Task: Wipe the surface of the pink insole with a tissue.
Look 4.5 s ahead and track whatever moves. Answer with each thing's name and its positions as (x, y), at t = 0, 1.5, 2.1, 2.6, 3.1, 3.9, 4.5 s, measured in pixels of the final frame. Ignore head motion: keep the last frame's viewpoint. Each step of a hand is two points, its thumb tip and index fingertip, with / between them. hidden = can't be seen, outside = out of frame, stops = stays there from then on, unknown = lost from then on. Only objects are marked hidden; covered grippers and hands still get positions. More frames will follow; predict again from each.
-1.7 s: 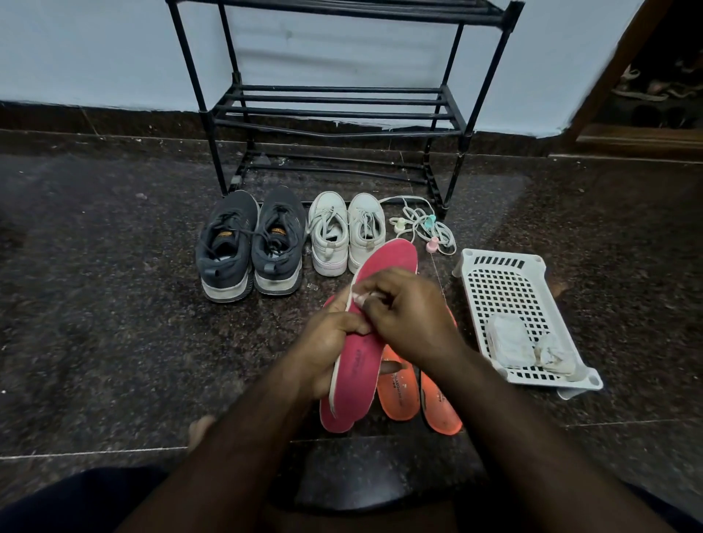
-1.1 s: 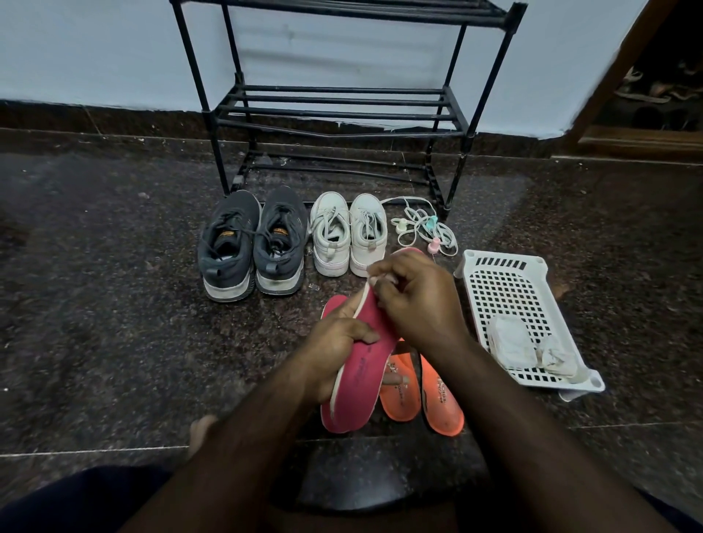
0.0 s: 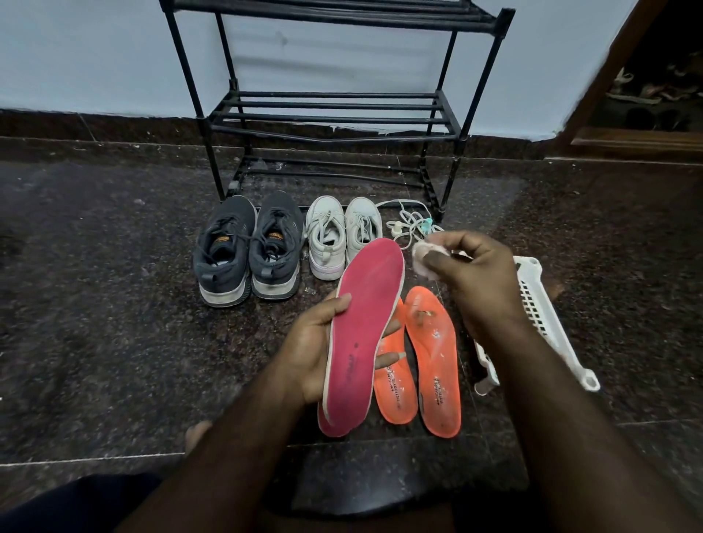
pink insole: (358, 333) (351, 362) (354, 362) (352, 364) stops
small crumpled white tissue: (426, 257) (379, 282) (373, 293) (372, 297) (358, 306) (336, 333) (336, 346)
left hand: (360, 302)/(380, 292) (347, 286)/(389, 309) (346, 287)/(384, 311) (346, 288)/(385, 313) (346, 287)/(381, 312) (329, 284)/(369, 311) (326, 285)/(372, 306)
right hand: (423, 252)/(425, 242) (392, 286)/(384, 280) (379, 292)/(375, 284) (379, 297)/(379, 290) (376, 303)/(362, 300) (341, 338)/(333, 331) (337, 343)/(333, 341)

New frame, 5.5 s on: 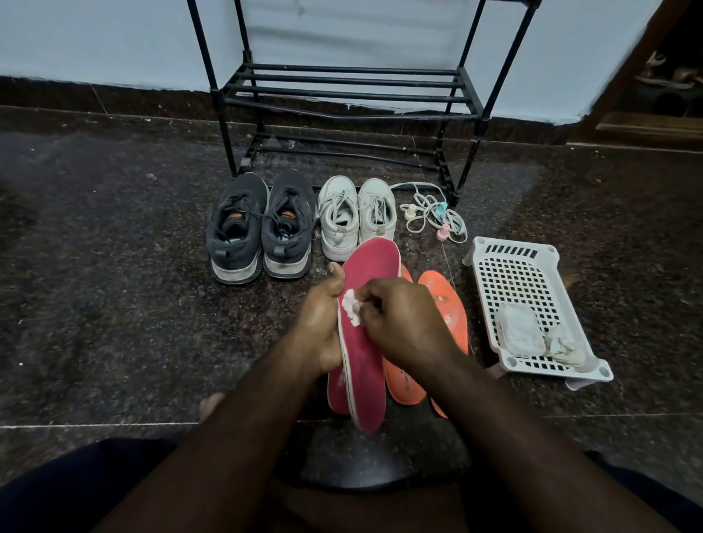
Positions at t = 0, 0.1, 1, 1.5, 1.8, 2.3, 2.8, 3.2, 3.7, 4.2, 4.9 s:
pink insole: (359, 337) (352, 332) (356, 266) (352, 261) (351, 265) (340, 255) (332, 253) stops
small crumpled white tissue: (351, 307) (343, 321) (355, 294) (338, 307) (352, 304) (345, 308) (356, 302) (344, 308) (349, 317) (348, 339) (340, 310)
left hand: (342, 262)/(385, 284) (330, 257)/(376, 278) (343, 265)/(390, 283) (338, 259)/(385, 281) (336, 260)/(376, 272) (324, 252)/(368, 264) (316, 249)/(369, 263) (312, 250)/(357, 255) (314, 252)/(360, 258) (305, 252)/(352, 252) (310, 253)/(365, 261)
right hand: (361, 302)/(353, 299) (350, 320)/(343, 321) (363, 303)/(353, 297) (352, 318)/(341, 317) (367, 303)/(348, 297) (363, 313)/(348, 313) (368, 305)/(347, 284) (357, 316)/(345, 310) (359, 317)/(344, 311) (353, 339)/(344, 328) (348, 319)/(341, 316)

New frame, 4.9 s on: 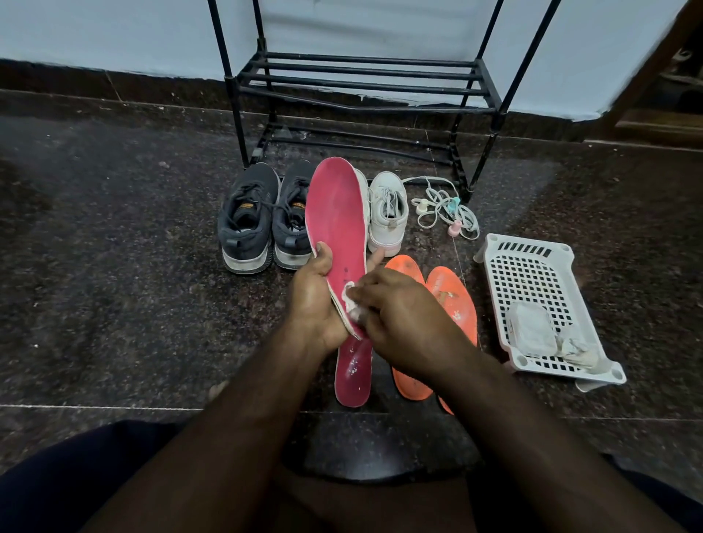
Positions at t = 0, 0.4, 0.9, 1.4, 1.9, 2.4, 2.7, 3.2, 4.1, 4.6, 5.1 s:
pink insole: (341, 244) (354, 253) (317, 293) (302, 336) (305, 334) (305, 336) (305, 342) (305, 334) (308, 336) (310, 332) (303, 320)
small crumpled white tissue: (351, 301) (358, 299) (399, 317) (396, 327) (336, 308) (310, 278) (297, 293) (313, 278) (305, 284) (311, 279) (334, 269)
left hand: (323, 244)/(378, 253) (337, 252)/(375, 265) (308, 291)/(319, 289) (295, 330)/(291, 315) (309, 356)/(284, 309) (298, 347)/(282, 309) (302, 340)/(284, 311) (299, 348)/(282, 304) (310, 340)/(290, 299) (307, 339)/(283, 303) (308, 312)/(320, 309)
right hand: (360, 311)/(352, 307) (363, 304)/(350, 297) (401, 315)/(396, 310) (397, 324)/(393, 321) (333, 305)/(334, 312) (321, 275)/(314, 274) (307, 291)/(304, 291) (314, 275)/(314, 270) (313, 281)/(310, 280) (313, 277)/(316, 275) (332, 265)/(332, 262)

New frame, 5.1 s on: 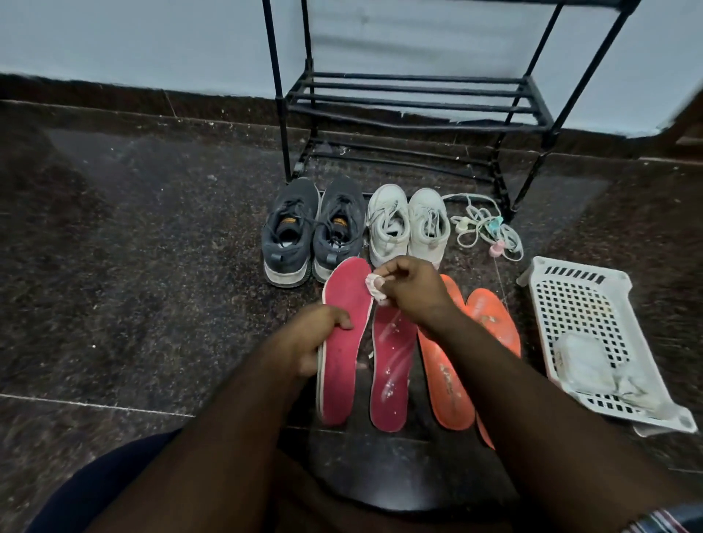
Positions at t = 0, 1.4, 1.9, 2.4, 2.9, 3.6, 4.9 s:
pink insole: (344, 339) (412, 362) (408, 354) (409, 357) (426, 357) (440, 368) (440, 361)
small crumpled white tissue: (377, 288) (429, 294) (409, 313) (401, 325) (497, 278) (628, 388) hidden
crumpled white tissue piece: (637, 386) (637, 386) (637, 386) (637, 386) hidden hidden (532, 304)
left hand: (349, 330)/(361, 328) (424, 358)/(453, 315) (401, 275)/(449, 309) (401, 279)/(457, 318) (411, 289)/(459, 326) (432, 302)/(473, 333) (420, 293)/(466, 330)
right hand: (375, 283)/(376, 281) (450, 304)/(436, 296) (422, 321)/(406, 313) (419, 326)/(410, 326) (509, 279)/(490, 263) (626, 383)/(633, 384) (548, 315)/(531, 288)

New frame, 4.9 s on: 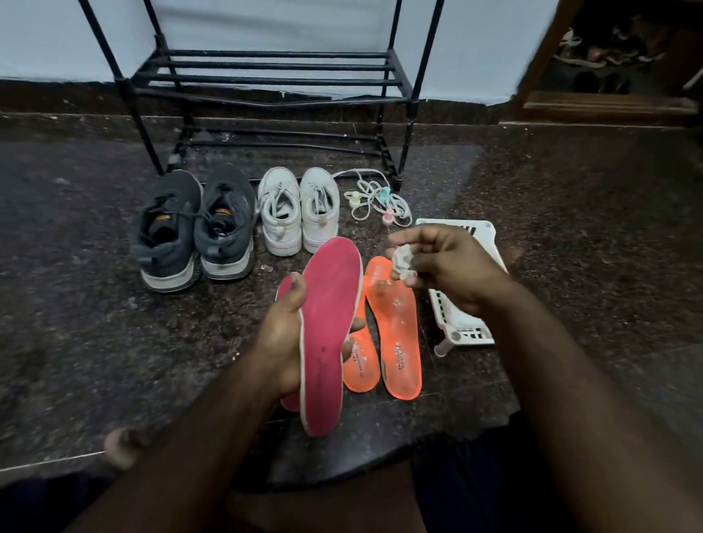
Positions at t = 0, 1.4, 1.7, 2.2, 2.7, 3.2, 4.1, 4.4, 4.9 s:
pink insole: (326, 332) (315, 335) (307, 336) (318, 340) (313, 342) (313, 345) (304, 335) (291, 314) (229, 343)
crumpled white tissue piece: (403, 262) (309, 298) (287, 311) (326, 265) (318, 274) (342, 269) (289, 317) (280, 339) (347, 312)
left hand: (296, 270)/(348, 298) (291, 273)/(343, 286) (284, 273)/(339, 290) (297, 277)/(344, 294) (307, 271)/(347, 300) (306, 274)/(353, 301) (280, 269)/(334, 282) (258, 261)/(317, 275) (227, 310)/(226, 312)
right hand: (412, 268)/(393, 247) (328, 295)/(312, 288) (307, 320)/(307, 320) (344, 267)/(338, 264) (336, 286)/(325, 284) (357, 272)/(342, 265) (300, 313)/(295, 316) (287, 336)/(284, 339) (355, 313)/(340, 303)

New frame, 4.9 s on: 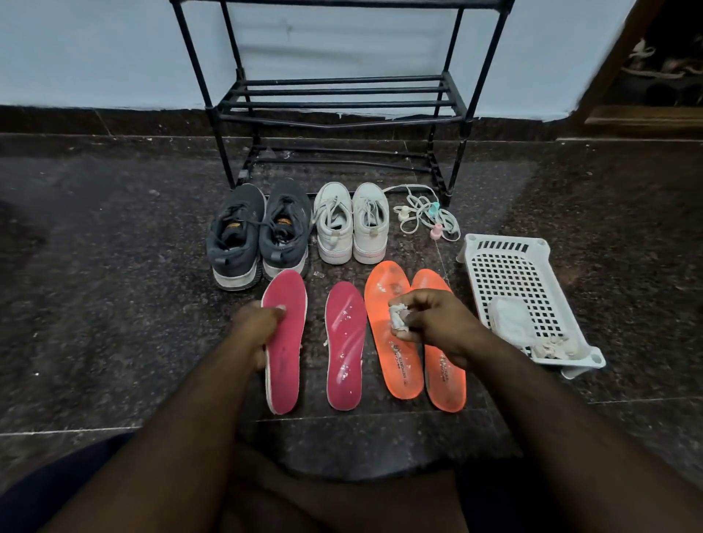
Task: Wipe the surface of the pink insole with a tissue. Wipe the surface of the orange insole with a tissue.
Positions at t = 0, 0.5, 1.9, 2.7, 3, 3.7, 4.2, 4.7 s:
pink insole: (285, 341) (288, 352) (278, 328) stops
pink insole with wet streaks: (345, 345) (345, 345) (357, 348) stops
crumpled white tissue piece: (399, 318) (397, 326) (370, 286) (350, 307) (360, 288) (364, 282) (359, 287) (351, 304)
left hand: (285, 310)/(283, 312) (285, 324)/(282, 310) (335, 277)/(383, 297) (336, 279)/(386, 297) (341, 280)/(390, 295) (336, 281)/(384, 291) (336, 282)/(382, 291) (340, 281)/(388, 297)
right hand: (404, 321)/(390, 311) (399, 329)/(390, 322) (377, 284)/(365, 273) (357, 309)/(347, 306) (373, 292)/(362, 287) (375, 290)/(365, 284) (370, 293)/(358, 284) (359, 308)/(350, 304)

